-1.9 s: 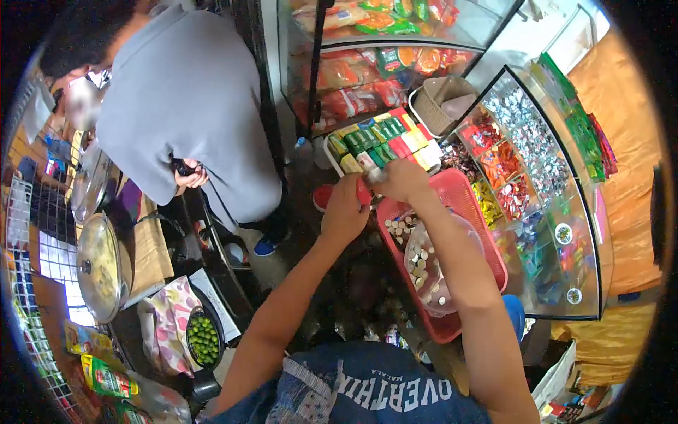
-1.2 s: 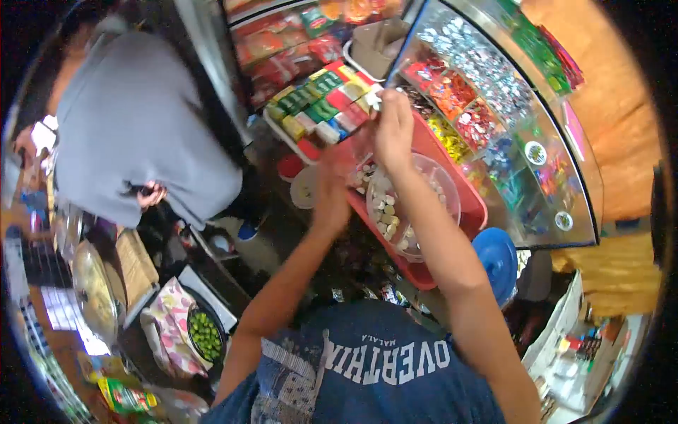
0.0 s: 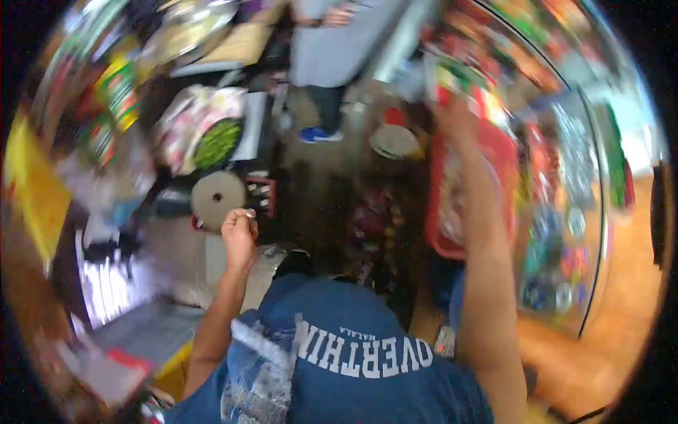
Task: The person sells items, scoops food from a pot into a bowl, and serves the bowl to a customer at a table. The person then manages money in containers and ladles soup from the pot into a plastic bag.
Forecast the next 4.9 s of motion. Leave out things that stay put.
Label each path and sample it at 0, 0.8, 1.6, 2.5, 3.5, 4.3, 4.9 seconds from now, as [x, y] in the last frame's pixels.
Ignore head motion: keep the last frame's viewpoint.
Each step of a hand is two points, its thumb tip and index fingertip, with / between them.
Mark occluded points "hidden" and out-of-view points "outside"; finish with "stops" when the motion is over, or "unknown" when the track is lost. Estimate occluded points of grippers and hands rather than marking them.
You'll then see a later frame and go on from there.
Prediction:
cream bowl: hidden hidden hidden hidden [244, 270] outside outside
white cloth with pink dots: [194, 117] [194, 117] [199, 115] [190, 125] [164, 181] hidden hidden
left hand: [246, 213]/[251, 215] [90, 186]/[94, 183] [90, 199]/[89, 200] [103, 248]/[94, 249] [303, 374]/[314, 356] outside outside
right hand: [432, 104]/[452, 102] [442, 88]/[450, 93] [171, 130]/[164, 121] [163, 115]/[163, 110] [250, 259]/[247, 250] unknown

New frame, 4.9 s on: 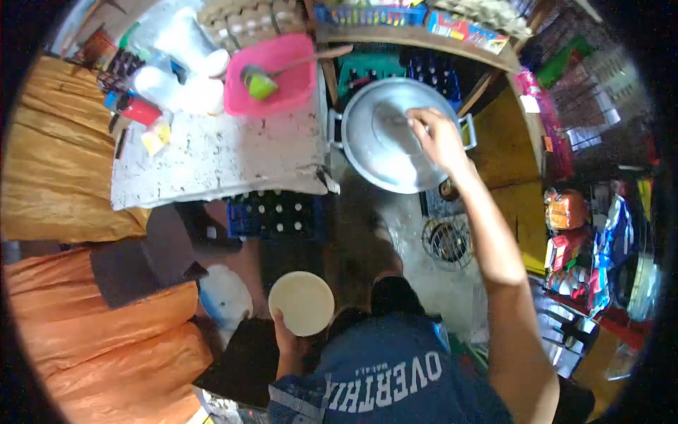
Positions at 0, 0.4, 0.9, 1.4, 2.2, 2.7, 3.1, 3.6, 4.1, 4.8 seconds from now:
cream bowl: [301, 303] [282, 288] [277, 252] [284, 262] [281, 275] [295, 272] [297, 263] [304, 263] [302, 261] [300, 260]
large aluminum pot lid: [398, 135] [401, 134] [464, 83] outside hidden hidden hidden hidden hidden hidden
long metal ladle: [291, 65] [291, 65] [291, 65] [291, 65] [379, 96] [425, 120] [417, 141] [396, 149] [397, 148] [409, 148]
left hand: [275, 310]/[289, 297] [264, 296]/[270, 287] [244, 261]/[264, 248] [254, 279]/[271, 268] [257, 285]/[266, 273] [262, 279]/[281, 266] [266, 269]/[281, 257] [272, 267]/[288, 258] [271, 265]/[286, 256] [269, 265]/[283, 255]
right hand: [416, 127]/[416, 118] [394, 123]/[397, 113] [494, 47]/[507, 56] outside [359, 48]/[362, 45] [446, 149]/[449, 142] [423, 153]/[425, 151] [401, 152]/[404, 157] [411, 157]/[409, 159] [430, 164]/[421, 159]

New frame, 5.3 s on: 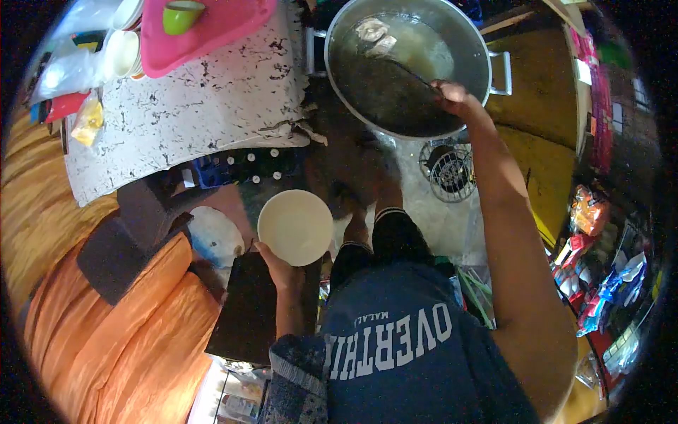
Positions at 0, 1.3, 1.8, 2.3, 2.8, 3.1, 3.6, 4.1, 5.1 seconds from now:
cream bowl: [296, 227] [330, 129] [386, 40] [391, 44] [368, 56] [352, 99] [360, 114] [359, 108] [349, 143]
long metal ladle: [407, 70] [442, 72] [466, 58] [476, 42] [472, 84] [460, 84] [426, 85] [432, 87] [432, 38]
chunk of boiled meat: [375, 36] [401, 35] [406, 39] [397, 43] [377, 55] [362, 98] [370, 113] [369, 107] [358, 138]
left hand: [255, 244]/[273, 222] [303, 125]/[302, 118] [361, 26]/[375, 35] [354, 43]/[378, 39] [326, 58]/[354, 42] [306, 108]/[331, 88] [325, 121]/[334, 108] [319, 121]/[336, 109] [310, 156]/[328, 145]
right hand: [432, 89]/[431, 91] [480, 99]/[475, 89] [520, 72]/[520, 73] [537, 80]/[525, 61] [498, 132]/[498, 116] [458, 122]/[462, 110] [432, 111]/[432, 110] [443, 106]/[445, 106] [455, 69]/[456, 65]

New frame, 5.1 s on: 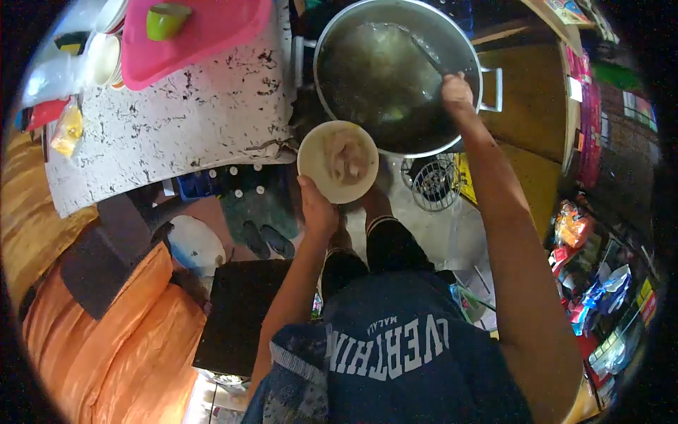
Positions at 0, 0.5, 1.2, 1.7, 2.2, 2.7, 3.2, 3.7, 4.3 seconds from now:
cream bowl: [338, 161] [327, 187] hidden hidden [317, 193] [309, 191] [312, 194] [312, 197] [326, 184]
long metal ladle: [424, 50] [403, 83] [391, 103] [402, 97] [404, 87] [422, 75] [413, 95] [406, 92] [419, 103]
chunk of boiled meat: [346, 157] [336, 183] hidden hidden [327, 191] [320, 189] [322, 192] [323, 196] [338, 184]
left hand: [298, 176]/[315, 163] [287, 201]/[306, 186] unknown
right hand: [446, 84]/[447, 80] [419, 97]/[416, 94] [413, 124]/[405, 114] [420, 114]/[414, 106] [421, 112]/[419, 101] [437, 107]/[438, 103] [426, 115]/[423, 112] [424, 114]/[418, 105] [447, 117]/[442, 118]

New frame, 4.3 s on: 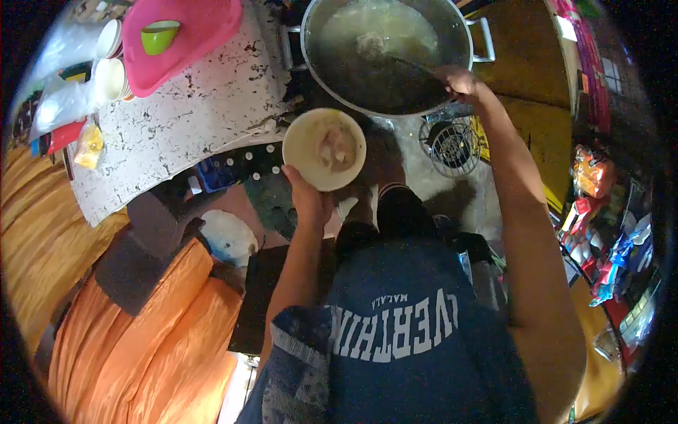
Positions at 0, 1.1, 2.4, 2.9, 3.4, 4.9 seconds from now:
cream bowl: [324, 149] [340, 110] [328, 158] [331, 158] [328, 160] [323, 155]
long metal ladle: [411, 65] [408, 48] [390, 75] [395, 63] [409, 62] [399, 71]
chunk of boiled meat: [336, 147] [351, 108] [337, 156] [340, 155] [338, 158] [333, 153]
left hand: [283, 165]/[306, 148] [300, 114]/[321, 105] [289, 163]/[310, 153] [292, 161]/[313, 150] [290, 164]/[310, 153] [284, 159]/[304, 149]
right hand: [441, 74]/[437, 76] [434, 72]/[434, 71] [416, 87]/[412, 79] [430, 71]/[429, 68] [438, 81]/[437, 79] [416, 87]/[413, 82]

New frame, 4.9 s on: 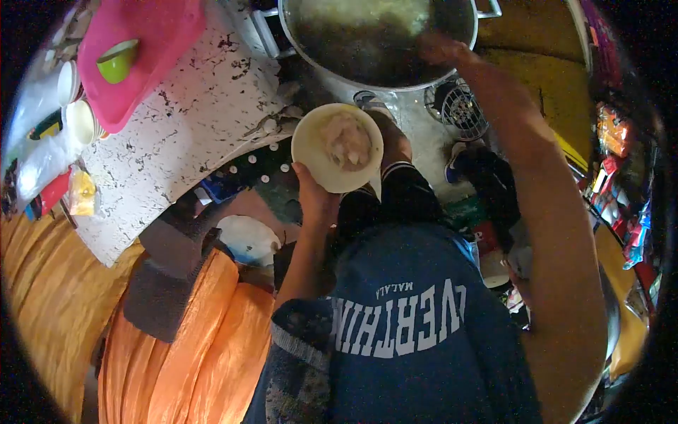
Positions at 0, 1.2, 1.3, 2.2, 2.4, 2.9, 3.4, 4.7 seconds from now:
cream bowl: [337, 147] [337, 146] [336, 146] [338, 131] [340, 119] [349, 13] outside [337, 0]
long metal ladle: [397, 37] [391, 39] [388, 38] [407, 39] [415, 36] [451, 15] [449, 22] [471, 19]
chunk of boiled meat: [347, 142] [347, 140] [345, 140] [349, 125] [350, 113] [356, 13] hidden hidden
chunk of boiled meat: hidden hidden hidden [359, 23] [366, 19] outside outside outside
left hand: [294, 161]/[313, 143] [292, 161]/[313, 143] [291, 161]/[313, 141] [292, 147]/[317, 128] [294, 134]/[319, 114] [320, 10]/[333, 12] outside/[317, 1] [293, 15]/outside
right hand: [420, 52]/[414, 48] [427, 57]/[417, 52] [430, 59]/[418, 48] [455, 60]/[440, 48] [464, 64]/[451, 52] [491, 53]/[482, 48] [480, 56]/[476, 51] [492, 76]/[489, 47]

